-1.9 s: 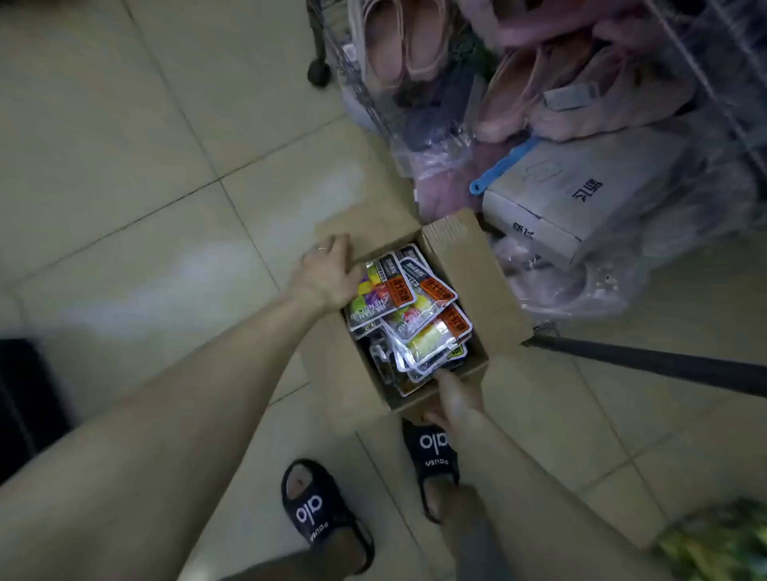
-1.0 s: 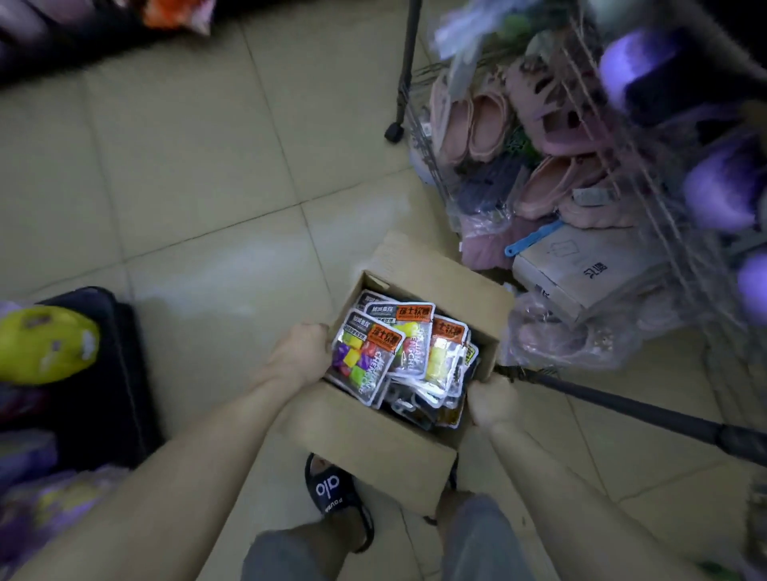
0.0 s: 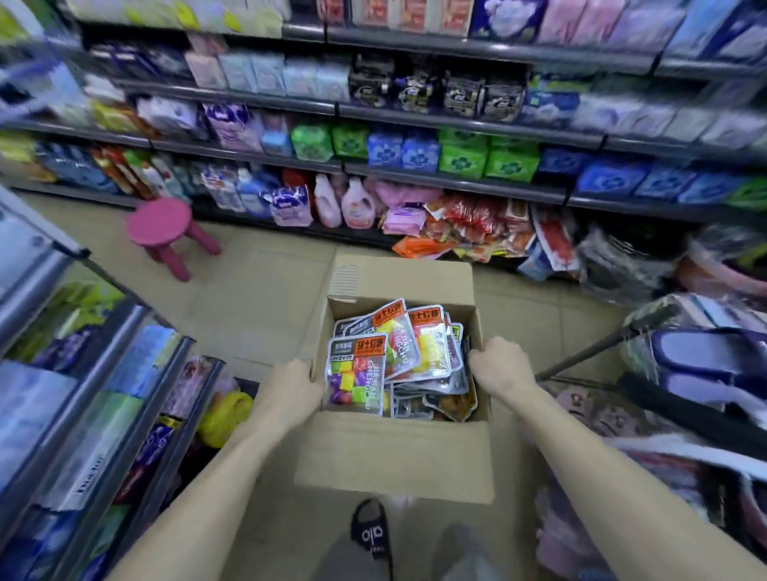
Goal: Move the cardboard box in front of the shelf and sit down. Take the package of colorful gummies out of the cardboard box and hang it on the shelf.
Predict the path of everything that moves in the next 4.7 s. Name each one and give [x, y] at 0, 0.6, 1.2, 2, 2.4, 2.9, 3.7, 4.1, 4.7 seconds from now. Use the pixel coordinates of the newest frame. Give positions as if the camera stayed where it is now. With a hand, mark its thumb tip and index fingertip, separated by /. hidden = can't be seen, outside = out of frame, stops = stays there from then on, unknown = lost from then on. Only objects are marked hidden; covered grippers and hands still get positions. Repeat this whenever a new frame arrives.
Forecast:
open cardboard box: [399, 371] [331, 193] [210, 131] [5, 143] outside outside [65, 287] [74, 296] [67, 288]
left hand: [318, 379]/[314, 389] [275, 207]/[274, 213] [167, 146]/[174, 155] outside outside outside [83, 286]/[86, 283] [92, 292]/[102, 293] [79, 285]/[65, 303]
right hand: [479, 355]/[482, 365] [376, 156]/[380, 166] [233, 89]/[240, 98] outside/[11, 114] outside outside [26, 279]/[33, 280] [32, 291]/[37, 293] [36, 279]/[27, 286]

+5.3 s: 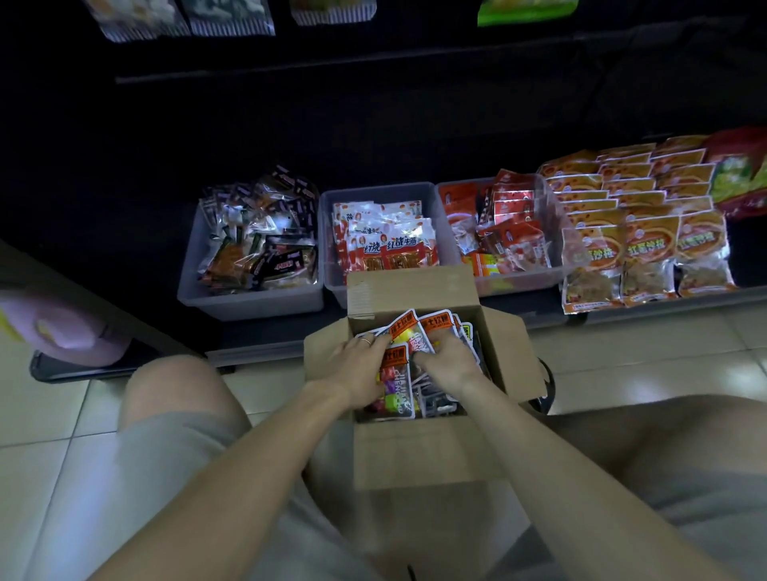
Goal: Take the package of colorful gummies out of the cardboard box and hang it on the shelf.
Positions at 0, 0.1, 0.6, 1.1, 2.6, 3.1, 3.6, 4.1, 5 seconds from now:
colorful gummy packet: hidden hidden hidden hidden [441, 349] [426, 340] [454, 331] [496, 298] [469, 296]
colorful gummy packet: [441, 331] [441, 331] [444, 333] [441, 329] [415, 353] [385, 363] [411, 346] [442, 306] [411, 297]
colorful gummy packet: hidden hidden hidden hidden hidden [389, 404] [406, 390] [431, 356] [382, 351]
colorful gummy packet: [389, 383] [389, 384] [380, 388] [375, 380] [377, 377] [336, 347] [344, 345] [347, 321] [361, 294]
colorful gummy packet: hidden hidden hidden hidden hidden hidden [316, 379] [326, 359] [382, 386]
left hand: [391, 384]/[391, 333] [393, 384]/[392, 339] [390, 378]/[388, 349] [372, 347]/[373, 347] [381, 341]/[375, 347] [327, 303]/[331, 305] [322, 305]/[327, 296] [318, 287]/[333, 299] [367, 280]/[370, 314]
right hand: [420, 354]/[418, 346] [426, 358]/[420, 353] [429, 355]/[452, 328] [435, 349]/[454, 325] [427, 355]/[430, 342] [393, 348]/[420, 327] [435, 353]/[437, 330] [474, 311]/[475, 290] [442, 310]/[440, 280]

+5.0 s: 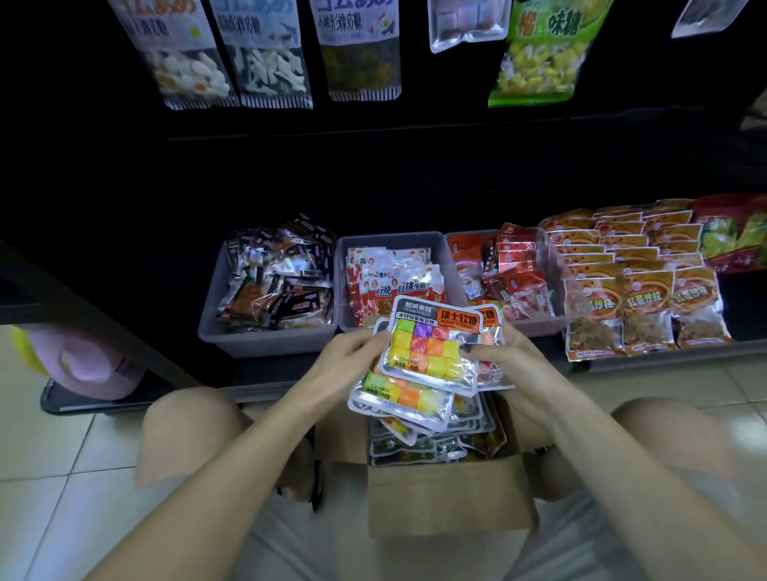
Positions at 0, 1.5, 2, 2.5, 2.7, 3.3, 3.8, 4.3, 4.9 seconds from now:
colorful gummy packet: [484, 345] outside hidden outside outside outside outside outside outside
colorful gummy packet: [431, 345] outside outside outside outside outside outside outside outside
colorful gummy packet: [401, 395] outside outside outside outside outside outside outside outside
colorful gummy packet: [374, 335] hidden hidden hidden hidden outside outside hidden hidden
colorful gummy packet: [401, 430] hidden hidden hidden hidden hidden outside outside outside
left hand: [391, 327]/[389, 358] outside outside outside outside outside outside outside outside
right hand: [459, 357]/[456, 328] outside outside outside outside outside outside outside outside

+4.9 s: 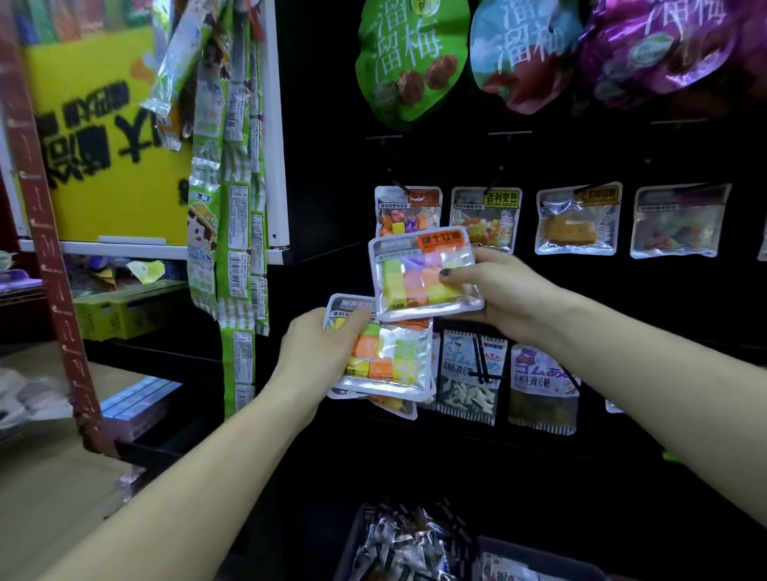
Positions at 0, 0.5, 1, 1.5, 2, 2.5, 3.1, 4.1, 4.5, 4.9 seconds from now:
colorful gummy packet: [424, 273] [391, 212] [386, 214] [402, 218] [408, 219] [404, 214] [404, 214] hidden hidden hidden
colorful gummy packet: [381, 350] [381, 349] [384, 346] [384, 333] [386, 325] [376, 316] [418, 266] [383, 208] [395, 216] [403, 218]
colorful gummy packet: hidden hidden hidden [356, 381] [355, 374] [368, 354] [385, 329] [392, 281] [398, 294] [406, 301]
colorful gummy packet: [395, 406] [396, 408] [399, 405] [400, 389] [396, 381] [391, 376] [388, 364] [397, 320] [403, 334] [413, 340]
left hand: [374, 299]/[358, 338] [372, 303]/[369, 330] [378, 303]/[378, 324] [375, 291]/[371, 317] [373, 282]/[374, 306] [358, 270]/[353, 305] [357, 275]/[352, 304] [354, 237]/[363, 264] [368, 263]/[366, 283] [391, 281]/[387, 278]
right hand: [441, 281]/[436, 267] [406, 225]/[408, 211] [401, 225]/[402, 214] [412, 229]/[416, 220] [416, 234]/[436, 244] [392, 279]/[400, 305] [442, 257]/[442, 245] [401, 196]/[407, 196] [410, 205]/[413, 204] [422, 202]/[435, 214]

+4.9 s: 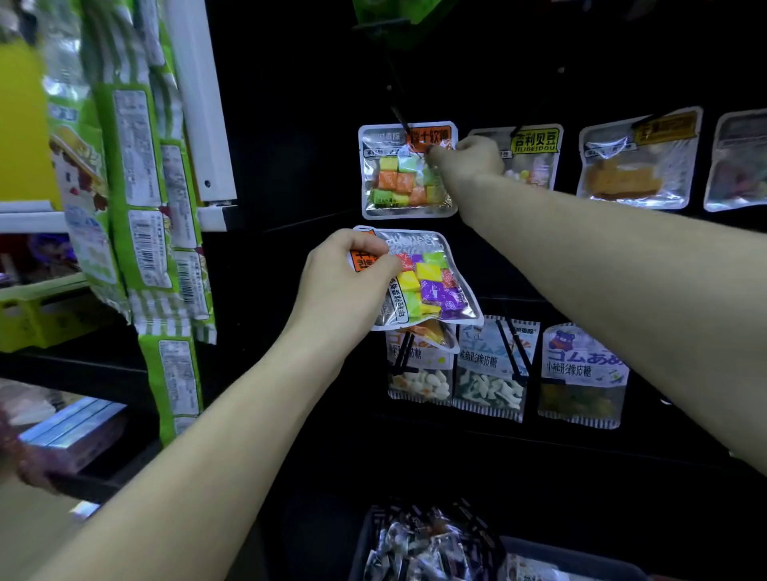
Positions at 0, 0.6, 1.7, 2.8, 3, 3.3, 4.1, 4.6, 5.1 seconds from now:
colorful gummy packet: [407, 170] [421, 156] [421, 156] hidden hidden hidden hidden hidden hidden
colorful gummy packet: [419, 280] [437, 266] [486, 288] [391, 141] [403, 152] [410, 167] [460, 91] [460, 91] hidden
colorful gummy packet: [431, 334] [428, 332] [374, 338] [375, 309] [387, 311] [400, 319] [424, 307] [438, 194] [398, 134]
left hand: [398, 253]/[391, 249] [390, 238]/[380, 232] [375, 236]/[342, 242] [347, 241]/[335, 251] [357, 243]/[347, 254] [375, 259]/[367, 271] [405, 239]/[390, 258] [380, 223]/[371, 224] [344, 151]/[336, 158]
right hand: [432, 149]/[450, 162] [413, 233]/[418, 266] [450, 279]/[434, 266] [381, 163]/[397, 147] [395, 167]/[412, 161] [408, 176]/[422, 179] [424, 270]/[420, 279] [449, 210]/[441, 191] [413, 156]/[411, 138]

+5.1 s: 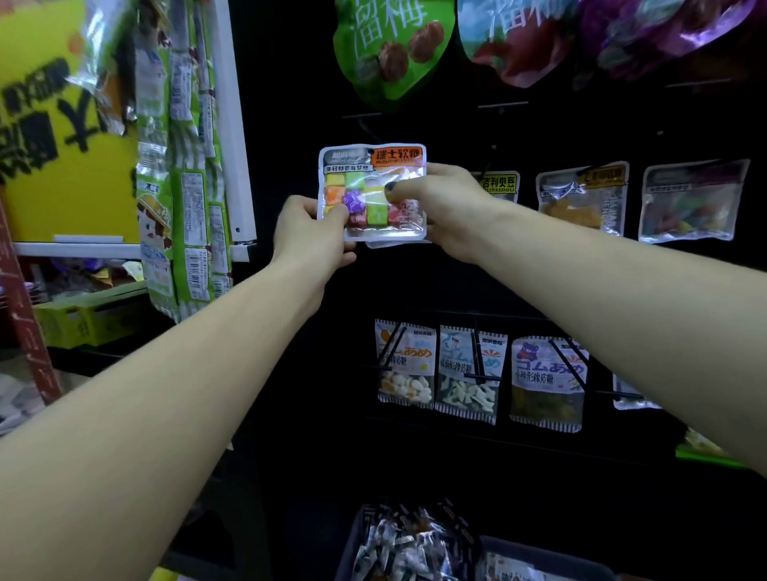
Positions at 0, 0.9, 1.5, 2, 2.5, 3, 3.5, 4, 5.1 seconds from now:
colorful gummy packet: [373, 193] [384, 207] [393, 210] [398, 211] hidden hidden hidden hidden hidden
left hand: [337, 200]/[330, 205] [361, 245]/[330, 236] [375, 282]/[349, 270] [423, 291]/[397, 264] outside outside outside outside outside
right hand: [389, 204]/[389, 188] [385, 215]/[403, 207] [405, 202]/[421, 209] [436, 259]/[464, 246] outside/[641, 558] outside outside outside outside

